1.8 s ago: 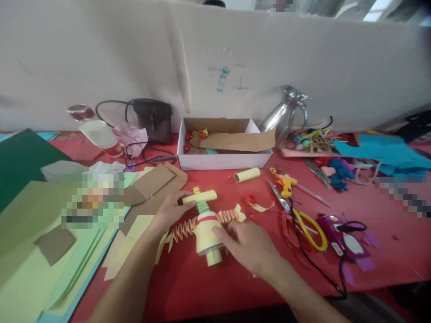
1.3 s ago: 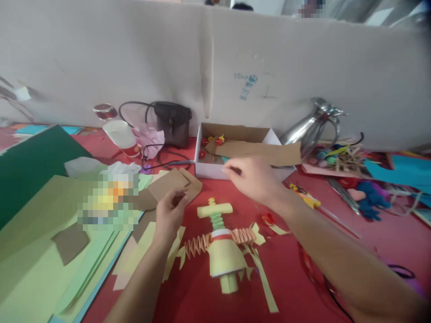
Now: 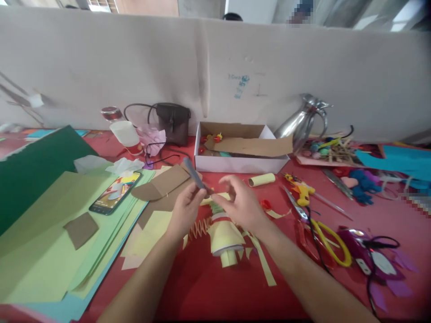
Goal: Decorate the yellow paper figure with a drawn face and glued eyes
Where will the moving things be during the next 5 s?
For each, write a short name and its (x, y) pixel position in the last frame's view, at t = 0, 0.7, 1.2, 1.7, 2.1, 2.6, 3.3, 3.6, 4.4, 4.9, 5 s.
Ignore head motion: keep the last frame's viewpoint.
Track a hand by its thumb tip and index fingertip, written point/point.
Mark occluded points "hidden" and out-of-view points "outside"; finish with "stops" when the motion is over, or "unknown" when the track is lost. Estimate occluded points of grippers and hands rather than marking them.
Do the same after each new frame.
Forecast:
blue-gray marker pen: (194, 175) (303, 166) (246, 173) (225, 182) (222, 185) (222, 186) stops
blue-gray pen cap: (201, 187) (193, 190) (187, 192) hidden hidden hidden hidden hidden hidden hidden hidden
left hand: (209, 193)/(213, 193) (198, 188)/(198, 194) (192, 187)/(190, 187) (207, 202)/(207, 193) (206, 202)/(208, 194) (203, 202)/(207, 195) stops
right hand: (212, 195)/(214, 187) (284, 164)/(273, 173) (230, 175)/(232, 180) (214, 187)/(214, 190) (211, 189)/(212, 193) (211, 190)/(212, 194) stops

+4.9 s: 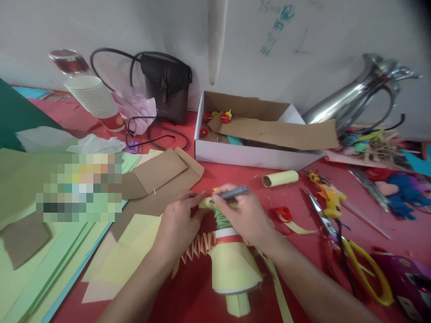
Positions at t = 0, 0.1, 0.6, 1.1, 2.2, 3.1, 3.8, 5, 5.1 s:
blue-gray marker pen: (232, 193) (232, 193) (259, 192) (253, 192) (252, 194) (253, 191) (255, 192) (269, 197) (271, 198)
left hand: (202, 207)/(208, 195) (202, 207)/(208, 196) (206, 206)/(207, 193) (205, 204)/(208, 194) (205, 204)/(207, 194) (205, 203)/(208, 193) (205, 204)/(208, 195) (207, 200)/(203, 202) (207, 201)/(203, 203)
right hand: (215, 197)/(213, 198) (215, 198)/(213, 199) (239, 193)/(238, 197) (236, 194)/(234, 199) (236, 198)/(235, 201) (237, 193)/(236, 197) (239, 194)/(236, 198) (250, 188)/(243, 188) (251, 189)/(244, 189)

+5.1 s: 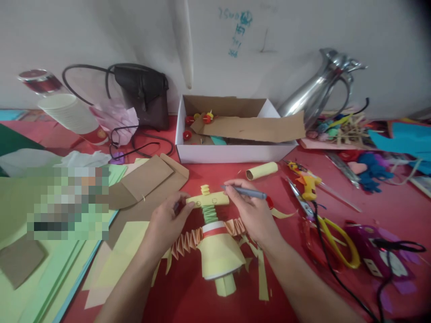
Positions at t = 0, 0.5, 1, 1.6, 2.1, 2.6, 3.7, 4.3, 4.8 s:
blue-gray marker pen: (247, 192) (240, 193) (236, 195) stops
left hand: (193, 201)/(190, 204) (194, 204)/(195, 196) stops
right hand: (229, 187)/(225, 186) (222, 192)/(221, 194) (220, 199)/(219, 199) stops

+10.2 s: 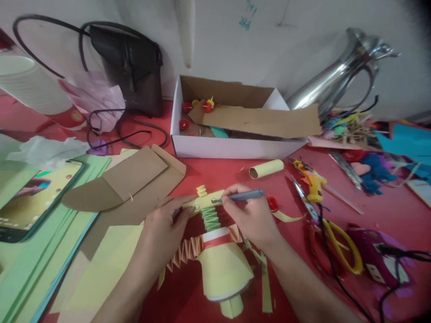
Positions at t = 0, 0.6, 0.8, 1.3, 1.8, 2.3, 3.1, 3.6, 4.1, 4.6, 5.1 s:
blue-gray marker pen: (243, 196) (261, 190) (257, 191) (225, 201) (223, 203) stops
right hand: (224, 199)/(223, 201) (237, 185)/(235, 185) (233, 186)/(230, 186) (207, 203)/(206, 205) stops

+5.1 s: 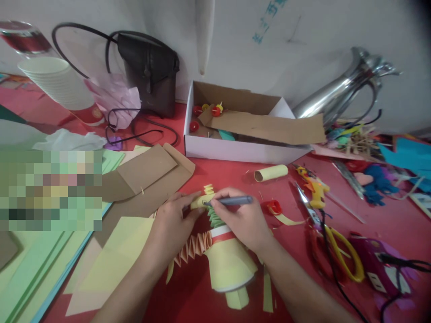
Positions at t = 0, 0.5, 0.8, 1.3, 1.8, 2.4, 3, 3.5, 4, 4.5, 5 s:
blue-gray marker pen: (230, 201) (230, 201) (230, 200) (231, 200) (232, 201) (231, 201) (231, 202) (258, 189) (262, 188) (258, 190) (257, 191)
left hand: (199, 207)/(204, 194) (198, 207)/(204, 193) (199, 206)/(203, 193) (199, 208)/(203, 192) (198, 208)/(204, 193) (198, 208)/(204, 193) (199, 208)/(204, 193) (201, 210)/(200, 191) (175, 187)/(181, 182) (201, 207)/(194, 189) (197, 206)/(193, 190)
right hand: (214, 202)/(213, 204) (215, 201)/(213, 203) (214, 201)/(213, 203) (215, 201)/(213, 203) (216, 201)/(214, 204) (215, 201)/(213, 204) (216, 201)/(214, 204) (240, 181)/(237, 185) (245, 181)/(240, 183) (238, 186)/(236, 188) (241, 185)/(236, 183)

